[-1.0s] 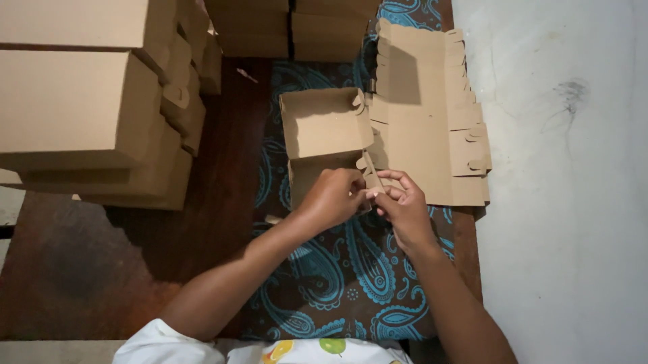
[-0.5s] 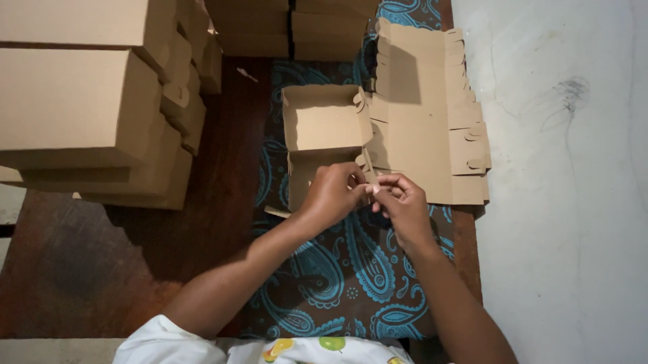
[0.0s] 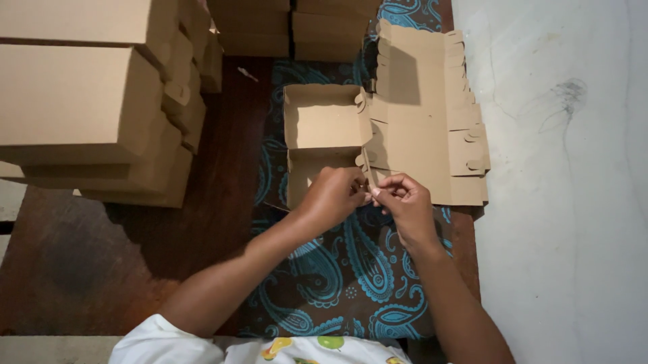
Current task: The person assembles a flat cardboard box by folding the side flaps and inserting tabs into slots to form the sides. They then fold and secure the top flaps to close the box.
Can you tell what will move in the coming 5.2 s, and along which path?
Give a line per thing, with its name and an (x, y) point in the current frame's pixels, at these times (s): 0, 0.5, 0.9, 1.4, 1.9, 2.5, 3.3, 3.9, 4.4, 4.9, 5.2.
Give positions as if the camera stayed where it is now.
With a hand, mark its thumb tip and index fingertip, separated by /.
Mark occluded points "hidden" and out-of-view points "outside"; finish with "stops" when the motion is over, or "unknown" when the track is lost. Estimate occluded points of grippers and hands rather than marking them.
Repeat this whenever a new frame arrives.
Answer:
left hand: (366, 195)/(366, 184) (365, 201)/(365, 196) (361, 202)/(365, 193) (363, 204)/(369, 191) (300, 189)/(285, 196) (284, 187)/(283, 192) (290, 182)/(285, 172) (293, 183)/(286, 174) (289, 186)/(290, 183) (298, 195)/(294, 198) (296, 192)/(291, 200)
right hand: (373, 191)/(379, 183) (371, 190)/(377, 180) (372, 194)/(375, 186) (377, 192)/(377, 201) (371, 198)/(383, 209) (283, 230)/(285, 223) (302, 196)/(300, 184) (300, 199)/(292, 184) (300, 193)/(300, 185) (299, 204)/(294, 191) (306, 203)/(302, 197)

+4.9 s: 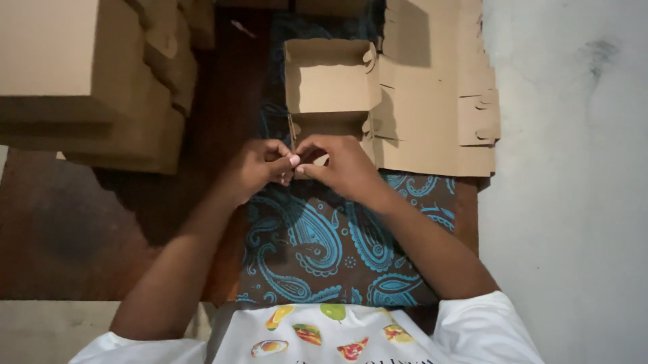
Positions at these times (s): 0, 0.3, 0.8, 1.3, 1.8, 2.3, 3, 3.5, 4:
small brown cardboard box with hinged lid: (331, 111) (330, 116) (335, 108) (336, 125) (334, 129) (332, 131) (331, 133) (331, 131) (329, 125)
left hand: (299, 162)/(294, 164) (297, 158)/(291, 166) (290, 139)/(285, 141) (295, 133)/(290, 132) (304, 163)/(289, 113) (293, 159)/(301, 111) (296, 164)/(302, 114) (311, 167)/(306, 114) (305, 152)/(304, 110)
right hand: (300, 171)/(295, 156) (307, 169)/(303, 163) (372, 96)/(377, 79) (385, 125)/(386, 93) (377, 132)/(369, 119) (377, 144)/(364, 130) (367, 164)/(360, 134) (366, 163)/(362, 138) (364, 148)/(363, 130)

